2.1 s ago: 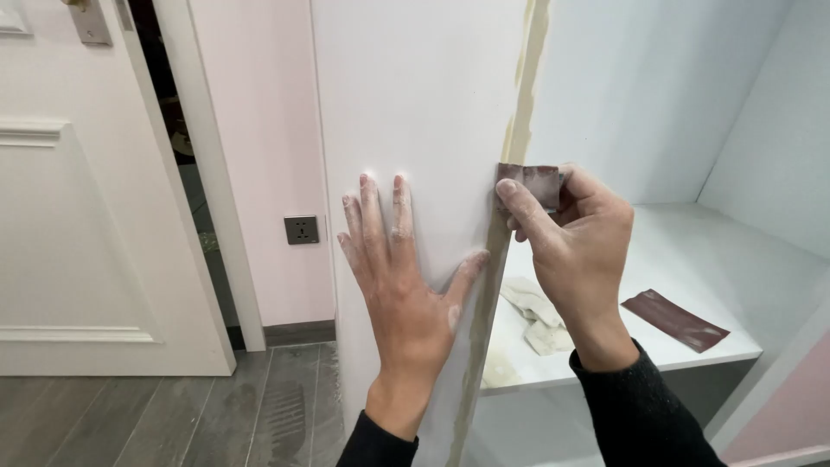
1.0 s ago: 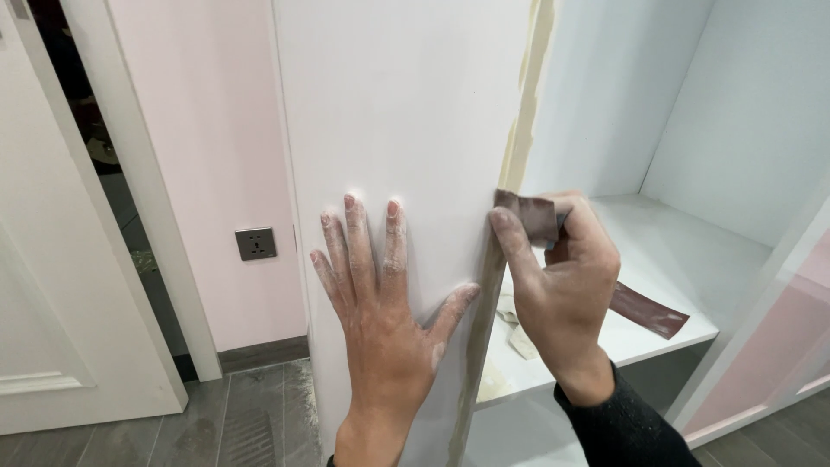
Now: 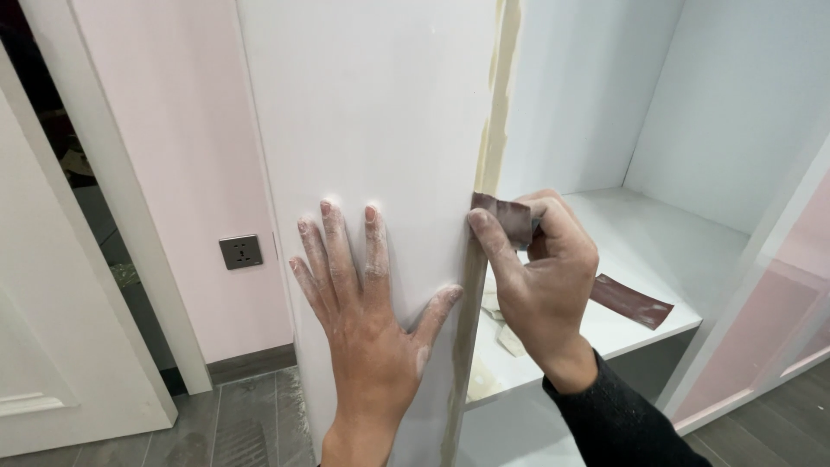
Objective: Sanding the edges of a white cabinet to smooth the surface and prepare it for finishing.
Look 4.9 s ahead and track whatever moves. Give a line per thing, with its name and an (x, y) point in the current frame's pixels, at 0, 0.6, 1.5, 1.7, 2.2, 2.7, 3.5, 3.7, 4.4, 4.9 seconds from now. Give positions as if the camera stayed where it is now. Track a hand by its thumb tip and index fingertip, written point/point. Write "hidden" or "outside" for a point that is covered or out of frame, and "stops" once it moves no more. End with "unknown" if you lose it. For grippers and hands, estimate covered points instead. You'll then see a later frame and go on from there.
dusty folded brown sandpaper piece: (507, 219) (504, 225) (513, 183) (510, 196) (507, 196) (509, 212) (505, 207) (510, 176) (519, 168) (508, 235)
right hand: (482, 211)/(513, 252) (480, 217)/(509, 256) (482, 183)/(507, 186) (482, 192)/(506, 206) (479, 194)/(509, 219) (480, 208)/(508, 234) (480, 192)/(508, 213) (481, 171)/(511, 191) (490, 160)/(514, 177) (482, 230)/(503, 238)

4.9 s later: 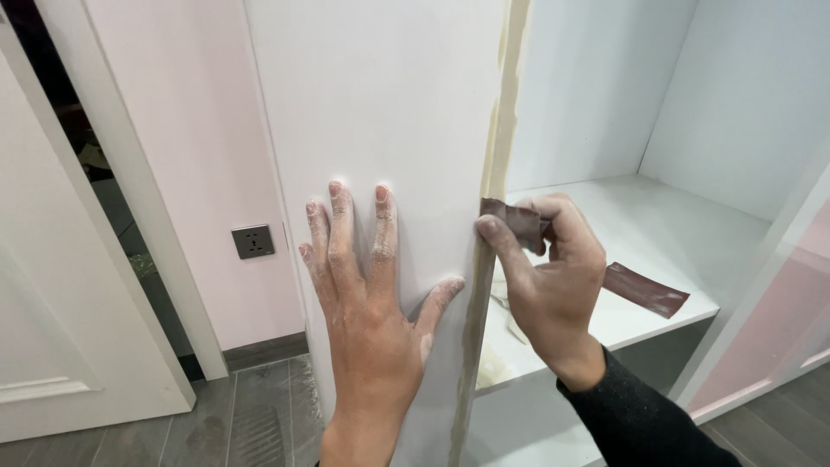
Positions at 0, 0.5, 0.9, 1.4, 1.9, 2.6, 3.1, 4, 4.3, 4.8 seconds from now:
dusty folded brown sandpaper piece: (516, 223) (525, 144) (520, 177) (521, 155) (516, 208) (504, 261) (519, 211) (513, 229) (509, 239) (513, 240)
right hand: (490, 217)/(512, 225) (495, 137)/(520, 151) (490, 173)/(515, 178) (488, 146)/(516, 160) (487, 197)/(515, 219) (481, 253)/(504, 269) (490, 204)/(512, 212) (489, 225)/(509, 229) (484, 239)/(504, 243) (487, 239)/(506, 246)

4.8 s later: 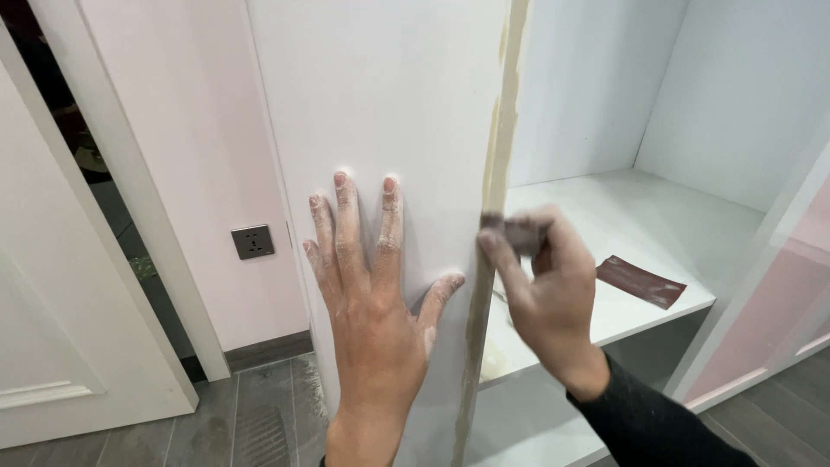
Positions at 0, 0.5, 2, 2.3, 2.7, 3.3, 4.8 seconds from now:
dusty folded brown sandpaper piece: (515, 235) (522, 227) (516, 178) (537, 127) (517, 166) (532, 131) (536, 127)
right hand: (490, 234)/(509, 241) (494, 224)/(517, 230) (482, 175)/(521, 190) (509, 123)/(540, 145) (497, 160)/(510, 167) (517, 127)/(539, 157) (515, 114)/(554, 163)

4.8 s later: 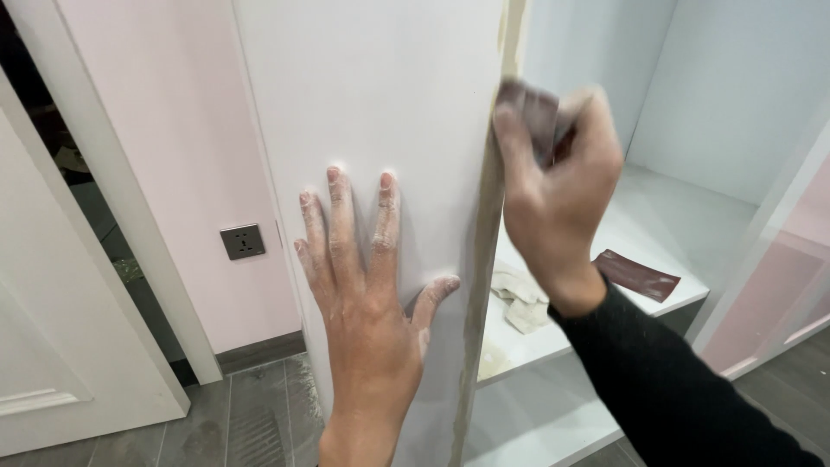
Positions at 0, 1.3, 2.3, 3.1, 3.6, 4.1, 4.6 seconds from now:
dusty folded brown sandpaper piece: (532, 117) (509, 185) (502, 210) (510, 177) (494, 251) (495, 244) (512, 163)
right hand: (510, 104)/(551, 153) (487, 176)/(530, 220) (480, 198)/(515, 240) (489, 166)/(532, 207) (478, 245)/(511, 272) (476, 238)/(509, 261) (490, 149)/(537, 189)

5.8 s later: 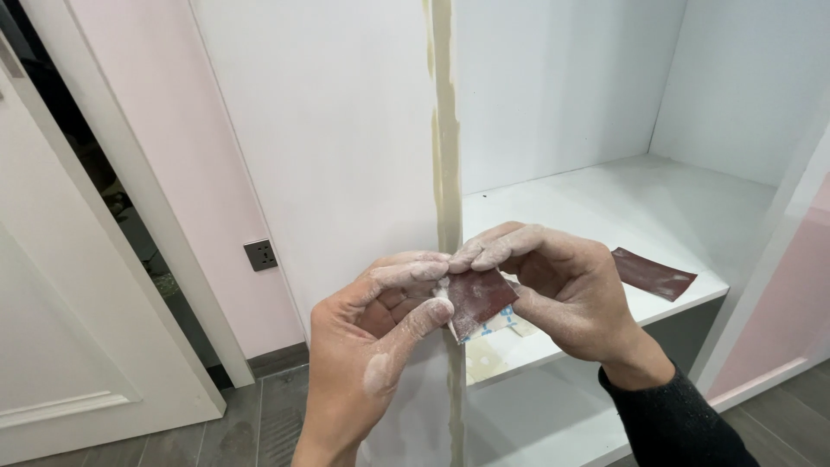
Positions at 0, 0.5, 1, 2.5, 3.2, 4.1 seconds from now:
dusty folded brown sandpaper piece: (477, 300) (461, 290) (450, 292) (467, 277) (468, 268) (476, 272)
left hand: (447, 308)/(446, 277) (435, 300)/(430, 277) (420, 275)/(429, 252) (442, 284)/(456, 268) (441, 278)/(458, 284) (440, 285)/(447, 283)
right hand: (493, 285)/(479, 268) (479, 297)/(462, 261) (473, 304)/(456, 269) (476, 265)/(468, 287) (462, 266)/(460, 278) (454, 267)/(453, 275)

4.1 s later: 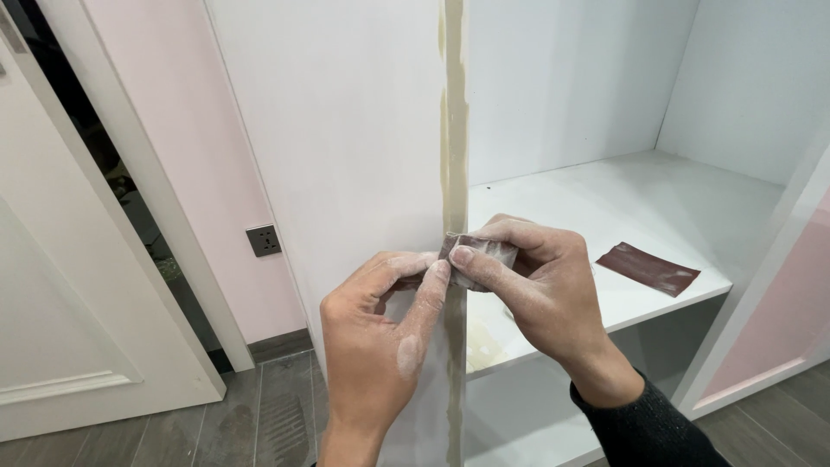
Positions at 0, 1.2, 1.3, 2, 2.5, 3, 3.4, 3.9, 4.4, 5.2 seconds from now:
dusty folded brown sandpaper piece: (479, 257) (485, 177) (487, 189) (480, 197) (479, 171) (476, 212) (471, 227) (481, 175) (471, 193) (467, 219)
left hand: (442, 270)/(449, 268) (381, 236)/(345, 205) (375, 235)/(343, 202) (374, 242)/(336, 203) stops
right hand: (457, 252)/(456, 260) (453, 176)/(468, 182) (456, 186)/(475, 202) (452, 191)/(464, 194) (452, 163)/(469, 179) (452, 204)/(481, 239) (454, 216)/(478, 257) (462, 159)/(498, 208) (453, 177)/(487, 222) (448, 204)/(482, 247)

